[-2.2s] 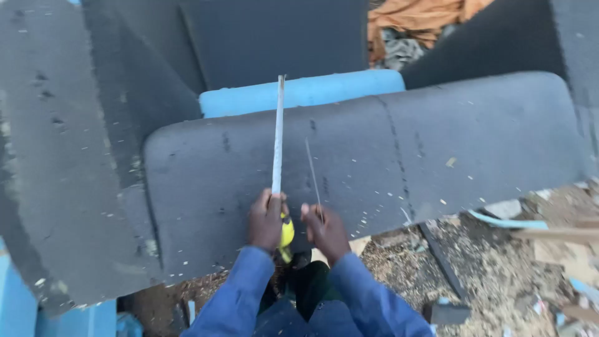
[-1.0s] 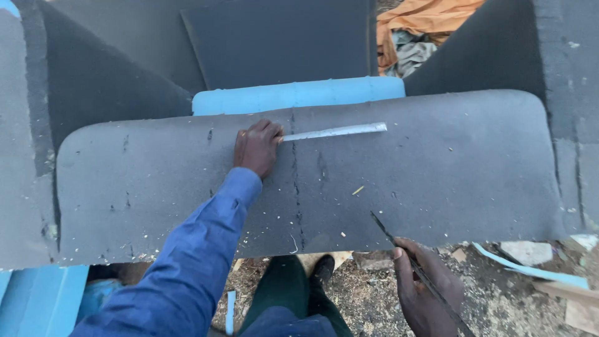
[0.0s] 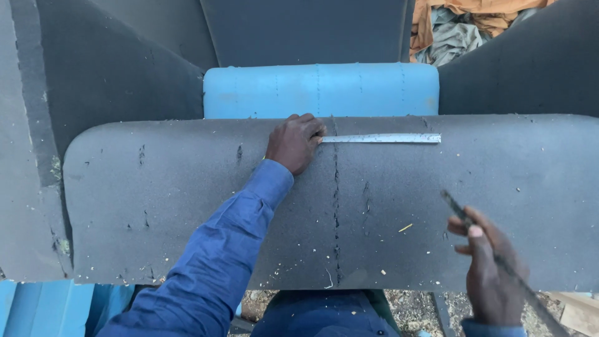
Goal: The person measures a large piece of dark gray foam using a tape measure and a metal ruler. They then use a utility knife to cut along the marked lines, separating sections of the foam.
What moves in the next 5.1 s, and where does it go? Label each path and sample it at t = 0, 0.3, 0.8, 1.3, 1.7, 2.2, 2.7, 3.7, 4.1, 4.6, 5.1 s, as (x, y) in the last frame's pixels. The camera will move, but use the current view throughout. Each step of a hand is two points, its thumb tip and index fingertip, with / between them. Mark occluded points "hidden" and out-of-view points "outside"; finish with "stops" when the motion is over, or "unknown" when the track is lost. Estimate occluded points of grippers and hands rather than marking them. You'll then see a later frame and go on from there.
yellow tape measure: (370, 139) (370, 141) (368, 139) (365, 132) (363, 122) (366, 125) (365, 128) (367, 194) (368, 191) stops
dark metal hacksaw blade: (504, 265) (527, 235) (515, 211) (537, 229) (513, 149) (551, 212) (524, 213) (526, 314) (523, 304) stops
left hand: (320, 137)/(320, 138) (319, 137)/(318, 140) (318, 140)/(315, 137) (314, 136)/(314, 130) (314, 132)/(313, 128) (313, 130)/(315, 129) (313, 133)/(314, 130) (319, 190)/(316, 192) (316, 192)/(316, 190) (320, 193)/(321, 192) (320, 194)/(321, 194)
right hand: (474, 228)/(463, 209) (478, 181)/(471, 165) (470, 161)/(463, 147) (475, 177)/(462, 164) (457, 124)/(444, 116) (476, 164)/(460, 153) (463, 165)/(449, 154) (485, 265)/(480, 242) (483, 253)/(476, 231) (482, 242)/(474, 222) (475, 233)/(471, 212)

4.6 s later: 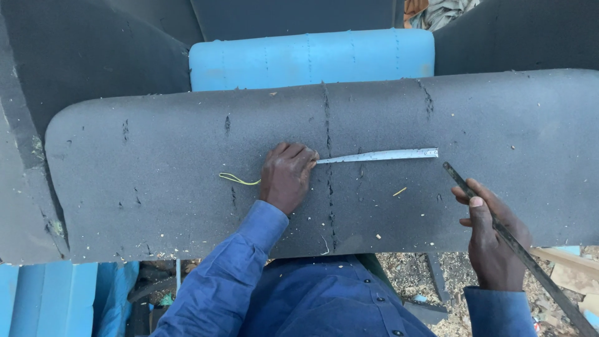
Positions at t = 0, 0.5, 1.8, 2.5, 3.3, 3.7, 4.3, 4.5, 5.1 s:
yellow tape measure: (367, 156) (367, 156) (367, 161) (371, 205) (369, 206) (367, 204) (370, 206) (370, 206) (376, 239)
dark metal hacksaw blade: (517, 248) (518, 253) (526, 293) (526, 316) (461, 244) (451, 235) (451, 236) (451, 255) (474, 291)
left hand: (314, 161)/(314, 161) (313, 162)/(314, 162) (312, 166)/(313, 164) (321, 212)/(321, 210) (318, 209)/(317, 210) (317, 208)/(316, 207) (320, 209)/(319, 209) (320, 209)/(319, 209) (326, 241)/(323, 245)
right hand: (476, 198)/(469, 180) (469, 191)/(466, 171) (478, 237)/(473, 217) (566, 312)/(533, 267) (469, 271)/(471, 265) (455, 257)/(454, 249) (457, 252)/(455, 253) (460, 275)/(456, 277) (479, 315)/(480, 306)

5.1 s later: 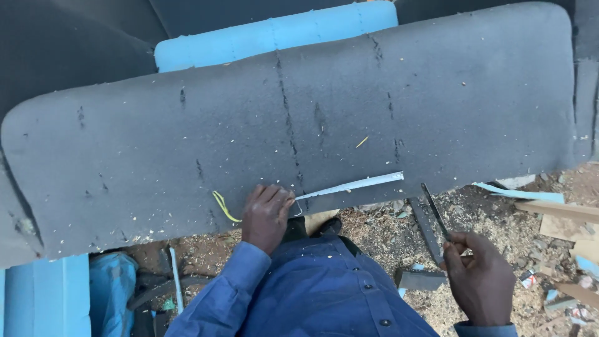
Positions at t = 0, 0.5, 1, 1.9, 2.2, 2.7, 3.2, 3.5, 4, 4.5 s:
yellow tape measure: (341, 188) (338, 186) (337, 187) (338, 187) (339, 185) (440, 170) (445, 166) stops
dark metal hacksaw blade: (442, 225) (430, 227) (423, 218) (415, 207) (425, 253) (452, 245) (474, 243) (498, 222) (503, 207) (511, 214)
left hand: (293, 197)/(290, 201) (290, 196)/(288, 199) (288, 197)/(289, 198) (290, 197)/(290, 196) (291, 196)/(291, 196) (381, 182)/(381, 183) (389, 176)/(389, 174) (392, 176)/(389, 176) (391, 174)/(389, 177) (386, 173)/(387, 175)
right hand: (448, 246)/(449, 239) (437, 247)/(436, 241) (430, 236)/(432, 233) (425, 222)/(421, 221) (440, 270)/(432, 282) (455, 267)/(452, 262) (476, 262)/(477, 254) (501, 238)/(502, 232) (508, 224)/(513, 216) (516, 232)/(519, 225)

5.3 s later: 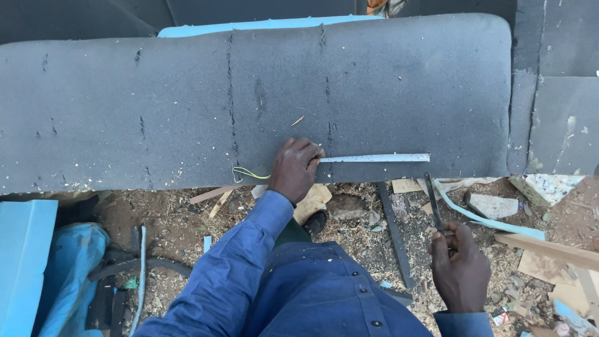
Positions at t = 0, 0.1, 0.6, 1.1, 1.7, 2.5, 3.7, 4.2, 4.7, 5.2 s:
yellow tape measure: (365, 158) (366, 159) (363, 158) (365, 159) (368, 159) (330, 108) (362, 30) (362, 34) (360, 33) (359, 30)
dark metal hacksaw blade: (437, 217) (444, 215) (437, 188) (442, 212) (437, 251) (383, 196) (418, 164) (457, 83) (472, 59) (482, 55)
left hand: (315, 158)/(320, 158) (315, 159)/(320, 158) (316, 162)/(318, 158) (315, 160)/(318, 159) (318, 160)/(322, 159) (277, 117)/(280, 116) (309, 33)/(316, 35) (312, 31)/(319, 35) (313, 33)/(317, 30) (312, 32)/(315, 28)
right hand: (439, 234)/(441, 230) (444, 232)/(450, 223) (439, 211)/(442, 200) (452, 231)/(450, 222) (447, 267)/(443, 259) (392, 211)/(391, 212) (423, 185)/(429, 180) (461, 93)/(463, 78) (454, 43)/(447, 30) (462, 42)/(453, 28)

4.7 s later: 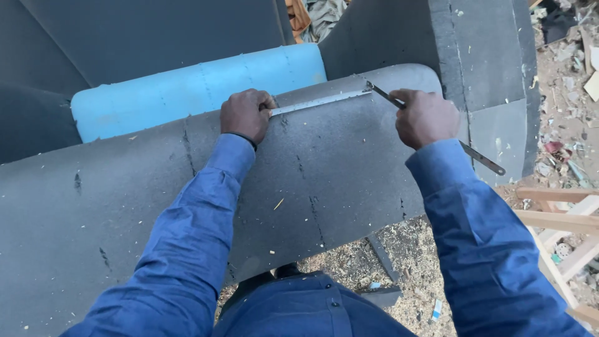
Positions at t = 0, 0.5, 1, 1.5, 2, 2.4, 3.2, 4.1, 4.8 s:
yellow tape measure: (314, 103) (313, 101) (321, 122) (329, 145) (329, 144) (330, 144) (331, 145) (330, 145) (341, 181)
dark metal hacksaw blade: (421, 122) (430, 121) (435, 174) (435, 205) (422, 183) (416, 155) (418, 159) (448, 206) (445, 209)
left hand: (268, 110)/(271, 106) (267, 110)/(269, 106) (275, 130)/(278, 129) (284, 164)/(287, 158) (284, 162)/(287, 159) (285, 161)/(287, 158) (285, 160)/(288, 157) (283, 163)/(286, 158) (296, 195)/(300, 192)
right hand: (404, 110)/(393, 96) (412, 112)/(399, 97) (445, 179)/(436, 163) (444, 217)/(432, 195) (431, 191)/(419, 170) (423, 170)/(409, 150) (422, 175)/(409, 161) (459, 214)/(445, 194) (455, 221)/(442, 198)

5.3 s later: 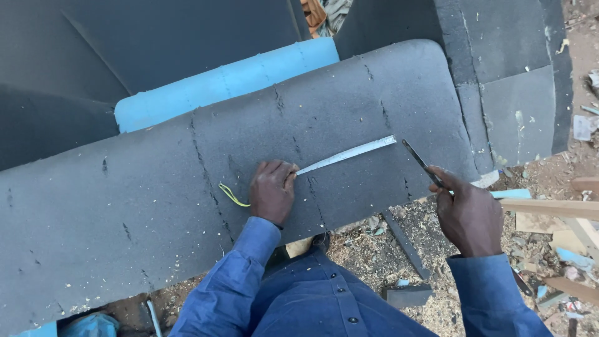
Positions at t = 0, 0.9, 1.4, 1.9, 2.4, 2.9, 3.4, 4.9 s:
yellow tape measure: (337, 158) (338, 159) (339, 158) (338, 158) (340, 157) (340, 155) (341, 155) (374, 169)
dark metal hacksaw blade: (434, 178) (425, 169) (428, 166) (455, 203) (446, 196) (443, 194) (440, 195) (428, 223)
left hand: (293, 175)/(296, 170) (294, 173)/(297, 171) (295, 173)/(296, 172) (292, 175)/(296, 171) (293, 175)/(297, 171) (292, 174)/(296, 170) (292, 173)/(295, 168) (384, 194)/(393, 201)
right hand: (445, 190)/(430, 166) (431, 184)/(416, 163) (432, 179)/(418, 160) (467, 210)/(451, 189) (454, 207)/(449, 188) (453, 205)/(445, 187) (449, 206)/(437, 179) (403, 215)/(398, 204)

